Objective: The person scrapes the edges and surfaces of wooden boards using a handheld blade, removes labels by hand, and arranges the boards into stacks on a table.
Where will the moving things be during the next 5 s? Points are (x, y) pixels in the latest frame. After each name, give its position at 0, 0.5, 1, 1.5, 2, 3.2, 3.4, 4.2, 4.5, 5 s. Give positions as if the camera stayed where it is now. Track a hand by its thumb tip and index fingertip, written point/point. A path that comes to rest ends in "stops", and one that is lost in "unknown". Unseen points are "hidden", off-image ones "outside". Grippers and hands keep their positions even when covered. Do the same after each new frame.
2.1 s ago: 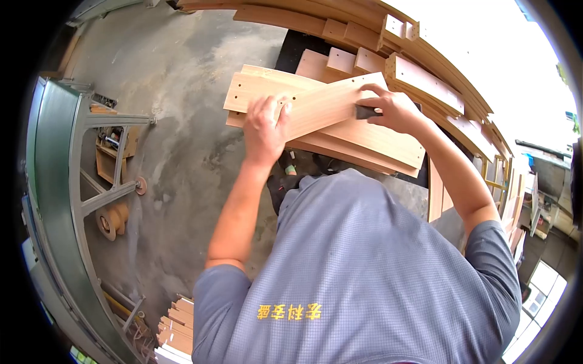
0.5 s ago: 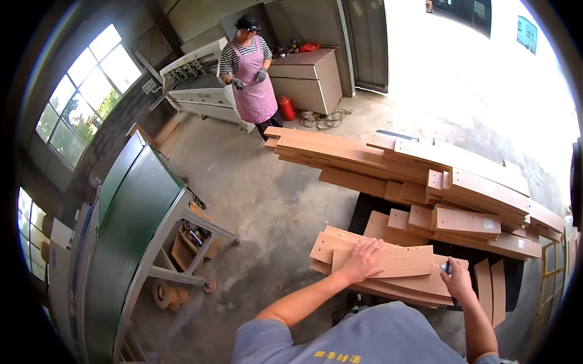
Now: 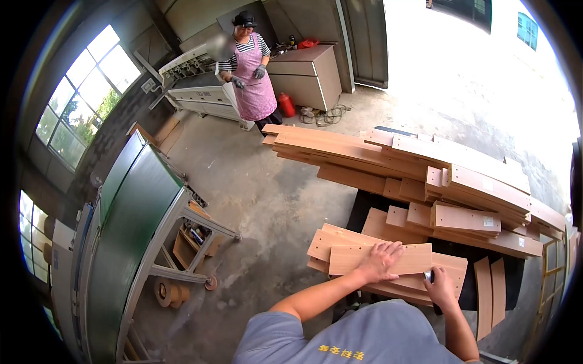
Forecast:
metal scraper blade: (428, 276) (430, 245) (397, 261) (476, 292) (502, 303) (468, 274) (467, 272) (319, 231) (332, 249) (319, 228)
short wooden board: (380, 259) (379, 260) (381, 259) (478, 282) (507, 290) (501, 286) stops
long wooden board with label: (405, 281) (405, 281) (405, 281) (405, 281) (405, 281) (394, 270) (391, 269) (356, 262) (360, 265) (349, 261)
left hand: (396, 274)/(403, 244) (397, 273)/(402, 245) (338, 265)/(334, 241) (388, 265)/(380, 242) (429, 274)/(430, 251) (323, 237)/(313, 222) (323, 236)/(319, 226) (313, 246)/(316, 239) (297, 257)/(303, 253) (298, 247)/(312, 246)
right hand: (426, 280)/(433, 268) (426, 249)/(437, 235) (397, 272)/(397, 243) (470, 303)/(483, 281) (495, 310)/(509, 298) (468, 280)/(473, 268) (466, 278)/(469, 265) (322, 238)/(328, 230) (330, 254)/(328, 240) (315, 232)/(323, 228)

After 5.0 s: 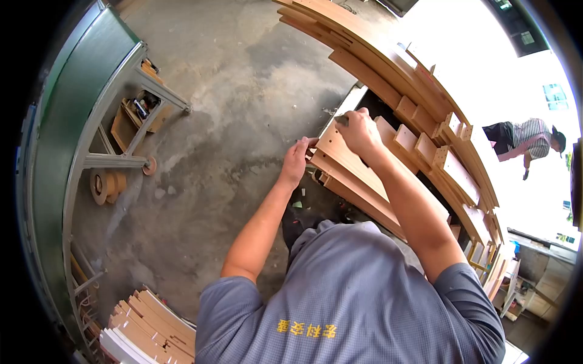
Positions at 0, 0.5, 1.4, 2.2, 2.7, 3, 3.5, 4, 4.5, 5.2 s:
metal scraper blade: (342, 119) (321, 147) (450, 264) (453, 256) (466, 245) (446, 255) (439, 254) (439, 247) (442, 241) (380, 160)
long wooden board with label: (369, 173) (367, 177) (415, 207) (432, 220) (425, 228) (422, 225) (413, 218) (419, 217) (409, 205) (386, 183)
left hand: (304, 136)/(317, 139) (300, 135)/(312, 136) (415, 224)/(430, 201) (387, 215)/(418, 200) (398, 194)/(406, 188) (400, 174)/(407, 160) (356, 144)/(351, 121) (355, 152)/(345, 130) (328, 149)/(320, 138) (326, 146)/(328, 142)
right hand: (336, 123)/(345, 121) (327, 153)/(326, 142) (450, 270)/(452, 265) (451, 256)/(457, 252) (464, 247)/(471, 240) (443, 259)/(450, 249) (437, 258)/(442, 248) (437, 254)/(442, 241) (441, 247)/(444, 234) (382, 166)/(384, 162)

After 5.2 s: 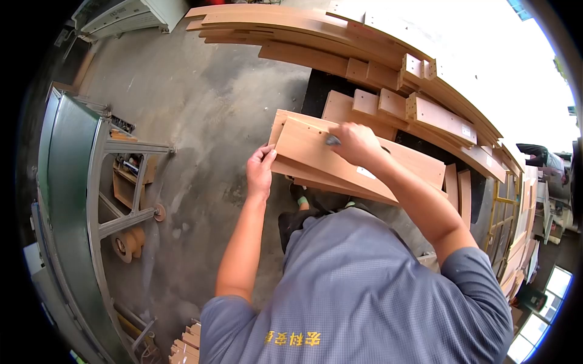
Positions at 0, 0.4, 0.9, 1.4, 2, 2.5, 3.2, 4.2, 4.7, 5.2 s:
metal scraper blade: (332, 140) (351, 172) hidden hidden (411, 258) (406, 293) (396, 335) (441, 232) (442, 167) (457, 179)
long wooden board with label: (344, 162) (316, 163) (371, 173) (402, 185) (425, 197) (453, 324) (429, 346) (451, 321) hidden hidden
wide wooden board with label: (387, 150) (387, 150) (387, 150) (387, 150) (387, 150) (387, 150) hidden (374, 164) (365, 163) (371, 167)
left hand: (273, 148)/(276, 143) (246, 159)/(249, 149) (283, 108)/(295, 95) (347, 164)/(352, 136) (390, 196)/(417, 176) (439, 274)/(446, 290) (420, 293)/(427, 299) (379, 165)/(380, 134) (354, 148)/(349, 119) (422, 185)/(426, 158)
right hand: (336, 146)/(338, 139) (352, 181)/(345, 162) (298, 169)/(295, 165) (449, 242)/(451, 233) (409, 267)/(406, 264) (421, 298)/(439, 299) (395, 332)/(400, 341) (437, 241)/(449, 231) (441, 176)/(443, 173) (450, 179)/(452, 165)

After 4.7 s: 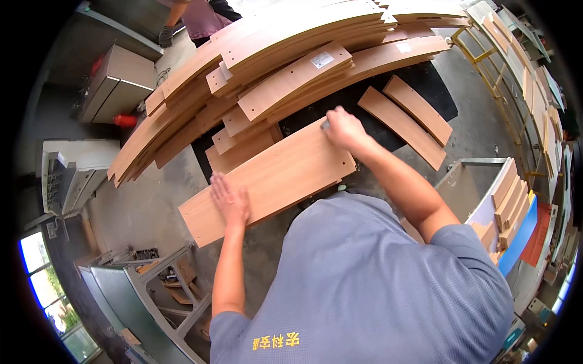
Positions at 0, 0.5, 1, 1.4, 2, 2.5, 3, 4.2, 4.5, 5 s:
metal scraper blade: (325, 125) (348, 121) (257, 175) (236, 188) hidden hidden (346, 127) (180, 213) (200, 237) (205, 234)
wide wooden board with label: (269, 180) (271, 183) (273, 189) (248, 188) (258, 180) (254, 196) (262, 191) (224, 218) (228, 214) (220, 216)
left hand: (236, 189)/(211, 178) (316, 163)/(297, 137) (188, 250)/(187, 246) (201, 235)/(196, 232) (227, 243)/(215, 241) (187, 246)/(179, 240) (206, 230)/(185, 228) (205, 245)/(196, 236) (209, 245)/(204, 235) (199, 247)/(203, 238)
right hand: (330, 135)/(334, 127) (340, 129)/(329, 114) (252, 174)/(243, 171) (229, 195)/(214, 186) (364, 142)/(360, 126) (364, 135)/(359, 125) (346, 130)/(351, 110) (180, 216)/(177, 207) (200, 239)/(199, 232) (205, 237)/(202, 229)

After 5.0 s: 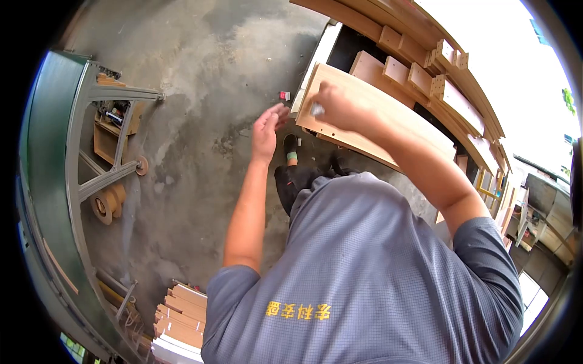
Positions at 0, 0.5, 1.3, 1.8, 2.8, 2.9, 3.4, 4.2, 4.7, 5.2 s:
metal scraper blade: (317, 109) (389, 148) (448, 190) (434, 178) (418, 298) (409, 306) (416, 297) (425, 287) (416, 291) (413, 294)
wide wooden board with label: (378, 120) (405, 137) (446, 169) (437, 169) hidden hidden hidden hidden hidden hidden
short wooden board: hidden hidden (442, 266) (442, 266) (442, 266) (442, 266) (441, 267) (437, 281) stops
left hand: (278, 111)/(287, 105) (347, 99)/(342, 71) (442, 190)/(456, 175) (391, 121)/(393, 97) (444, 233)/(454, 238) (444, 242)/(451, 250) (442, 261)/(434, 274) (443, 275)/(448, 277) (441, 283)/(438, 281) (436, 284)/(435, 281)
right hand: (316, 112)/(316, 101) (369, 164)/(368, 152) (447, 191)/(444, 190) (429, 183)/(433, 181) (424, 296)/(418, 294) (414, 304)/(411, 301) (424, 302)/(421, 301) (429, 286)/(423, 285) (422, 289)/(415, 289) (419, 291)/(412, 291)

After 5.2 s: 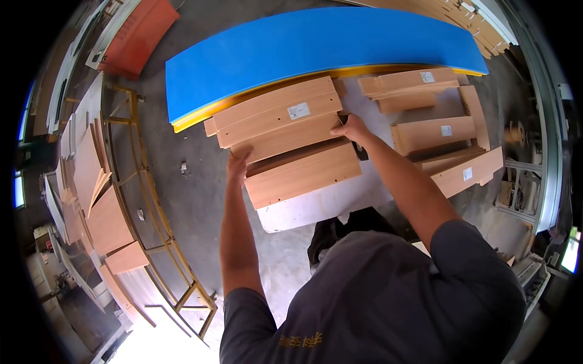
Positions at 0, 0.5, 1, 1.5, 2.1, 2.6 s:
metal scraper blade: (343, 119) (341, 101) (344, 105) (346, 88) hidden hidden
narrow drilled board with label: (281, 116) (284, 116) (287, 118) (279, 101) (269, 81) (278, 91)
stack of narrow wooden boards: (273, 96) (273, 96) (273, 96) (273, 96) (271, 101) (279, 110)
left hand: (251, 147)/(242, 145) (233, 131)/(232, 133) (235, 134)/(229, 137) (211, 127)/(208, 131) (207, 102)/(212, 111) (209, 119)/(219, 118)
right hand: (332, 130)/(339, 121) (326, 104)/(330, 101) (330, 106)/(335, 108) (333, 89)/(337, 94) (319, 66)/(321, 76) (330, 72)/(332, 77)

